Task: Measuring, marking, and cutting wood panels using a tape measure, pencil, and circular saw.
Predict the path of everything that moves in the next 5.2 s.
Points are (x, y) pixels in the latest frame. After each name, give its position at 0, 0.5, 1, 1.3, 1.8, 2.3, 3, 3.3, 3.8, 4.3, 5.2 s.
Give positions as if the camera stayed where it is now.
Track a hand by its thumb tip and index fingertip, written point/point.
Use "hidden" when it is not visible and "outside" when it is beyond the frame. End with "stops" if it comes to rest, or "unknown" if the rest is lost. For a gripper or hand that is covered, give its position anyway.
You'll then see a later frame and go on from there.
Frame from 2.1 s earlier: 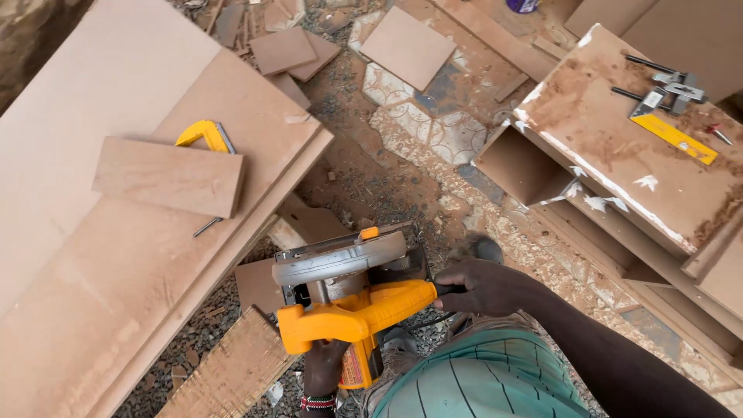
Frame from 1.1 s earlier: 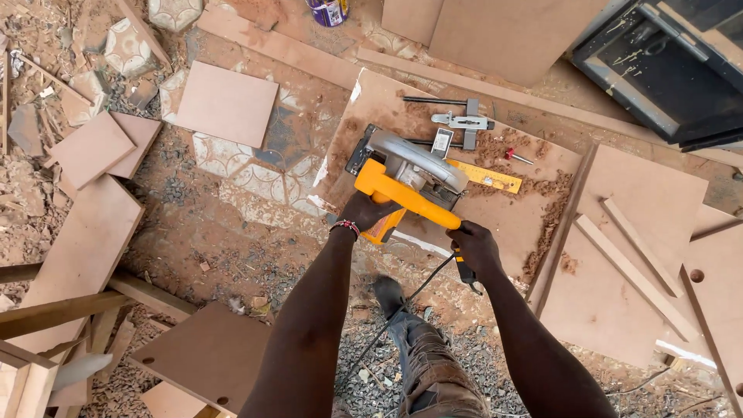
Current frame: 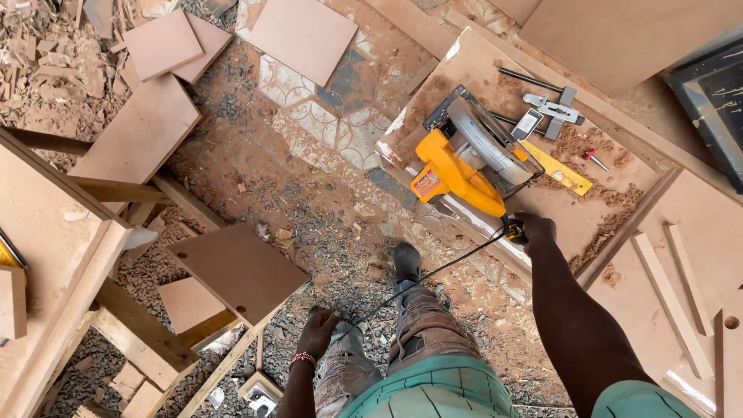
yellow and black tape measure: (514, 231) (523, 215) (523, 215) (523, 215) (523, 215) (524, 213) (594, 133) outside outside outside outside
left hand: (339, 309)/(338, 325) (331, 303)/(326, 300) (243, 269)/(252, 271) (246, 162)/(255, 161) (243, 74)/(252, 83) (325, 22)/(328, 38) outside outside outside outside outside
right hand: (514, 212)/(518, 214) (541, 196)/(548, 190) (445, 164)/(443, 149) (363, 149)/(367, 134) (421, 102)/(426, 91) (520, 217)/(528, 207) (579, 125)/(605, 142) outside outside outside outside

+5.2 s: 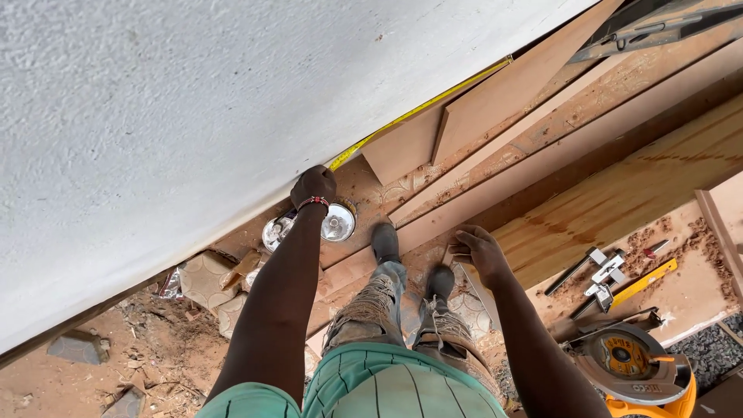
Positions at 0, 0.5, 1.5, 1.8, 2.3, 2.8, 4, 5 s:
yellow and black tape measure: (323, 174) (325, 173) (328, 169) (325, 171) (319, 171) (319, 183) (327, 190) (400, 222)
left hand: (327, 172)/(331, 177) (328, 170)/(334, 173) (332, 165)/(337, 168) (333, 166)/(332, 179) (328, 163)/(324, 177) (330, 172)/(325, 190) (335, 183)/(330, 195) (425, 233)/(411, 221)
right hand: (456, 230)/(455, 228) (453, 240)/(453, 237) (507, 48)/(515, 46) (510, 48)/(517, 54) (509, 50)/(514, 51) (510, 64)/(520, 66) (517, 72)/(521, 72) (498, 264)/(491, 255)

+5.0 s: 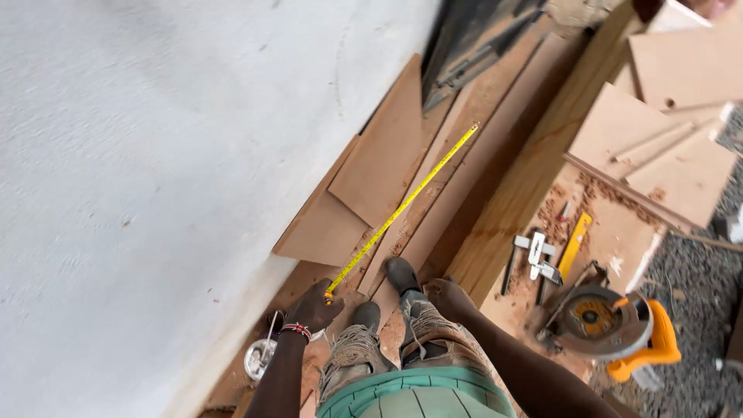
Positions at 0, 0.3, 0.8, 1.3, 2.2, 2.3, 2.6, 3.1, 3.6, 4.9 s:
yellow and black tape measure: (327, 298) (392, 295) (507, 394) outside outside outside hidden hidden hidden outside
left hand: (347, 298)/(336, 293) (400, 306)/(397, 292) (517, 411)/(506, 394) outside outside outside outside outside outside outside
right hand: (427, 292)/(422, 287) (473, 337)/(492, 313) outside outside outside outside outside outside outside outside

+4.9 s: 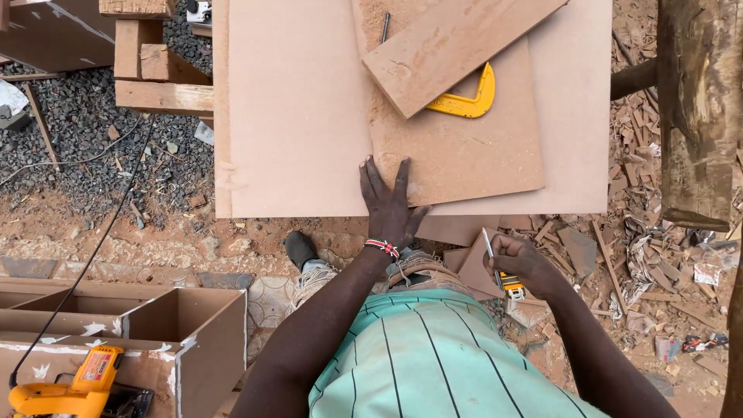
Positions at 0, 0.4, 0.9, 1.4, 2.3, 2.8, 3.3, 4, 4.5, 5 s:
yellow and black tape measure: (511, 282) (499, 275) (431, 221) (381, 221) (437, 210) (480, 210) (510, 213) (480, 224) (477, 216) (473, 214)
pencil: (489, 247) (495, 237) (462, 184) hidden hidden hidden (516, 200) (462, 203) (472, 208) (464, 207)
long brown MDF panel: (459, 99) (504, 106) (483, 116) stops
yellow C-clamp: (468, 103) (517, 89) stops
small rectangular MDF offcut: (459, 44) (490, 43) (491, 51) stops
left hand: (430, 205)/(406, 157) (473, 196)/(441, 148) (418, 219)/(418, 212) (359, 229)/(357, 227) (215, 214)/(220, 208) (304, 208)/(288, 220) (477, 204)/(494, 223) (474, 211)/(488, 226) (476, 210)/(491, 225) (477, 209)/(493, 223)
right hand: (488, 260)/(493, 263) (487, 247)/(492, 244) (446, 186)/(441, 181) (378, 235)/(380, 209) (446, 225)/(444, 200) (477, 222)/(481, 197) (506, 223)/(510, 198) (472, 208)/(460, 202) (454, 209)/(453, 201) (455, 206)/(451, 202)

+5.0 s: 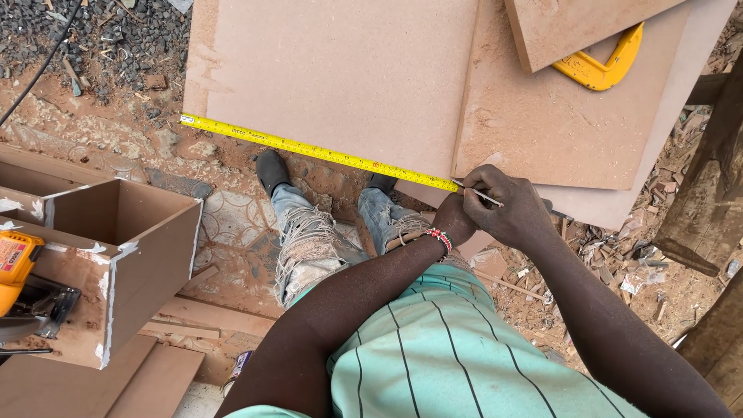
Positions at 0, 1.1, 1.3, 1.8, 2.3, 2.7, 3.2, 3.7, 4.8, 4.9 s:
yellow and black tape measure: (478, 197) (477, 198) (476, 198) (497, 196) (499, 216) (536, 194) (437, 137) (284, 74) outside outside
pencil: (478, 193) (478, 193) (476, 193) (499, 189) (526, 210) (564, 187) (458, 125) (285, 42) outside outside
left hand: (485, 195)/(495, 213) (487, 194)/(497, 212) (487, 193)/(497, 212) (483, 188)/(492, 206) (492, 189)/(487, 212) (474, 147)/(474, 159) (434, 102)/(441, 126) (266, 36)/(306, 69) outside outside
right hand: (469, 189)/(466, 183) (469, 189)/(467, 182) (466, 190)/(466, 183) (487, 182)/(485, 178) (507, 209)/(506, 197) (540, 179)/(546, 174) (429, 122)/(445, 115) (257, 47)/(271, 41) outside outside

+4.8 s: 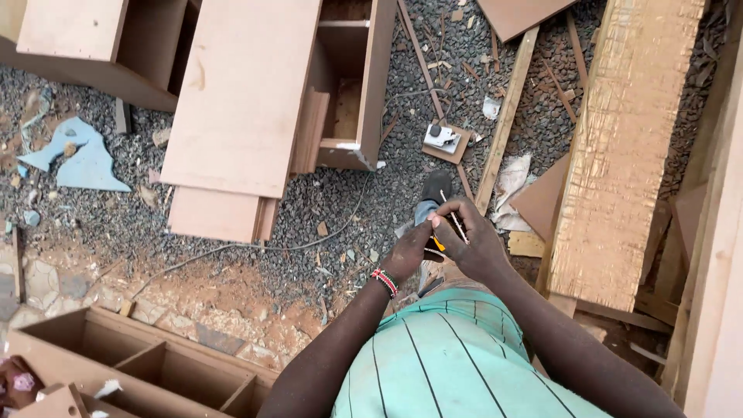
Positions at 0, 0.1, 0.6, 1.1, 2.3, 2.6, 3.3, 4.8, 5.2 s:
yellow and black tape measure: (437, 240) (445, 186) outside outside outside outside outside stops
pencil: (455, 221) (466, 162) outside outside outside outside outside outside outside
left hand: (436, 215)/(451, 230) (447, 165)/(460, 184) outside outside outside outside outside outside outside
right hand: (438, 215)/(440, 211) (448, 159)/(452, 153) outside outside outside outside outside outside outside

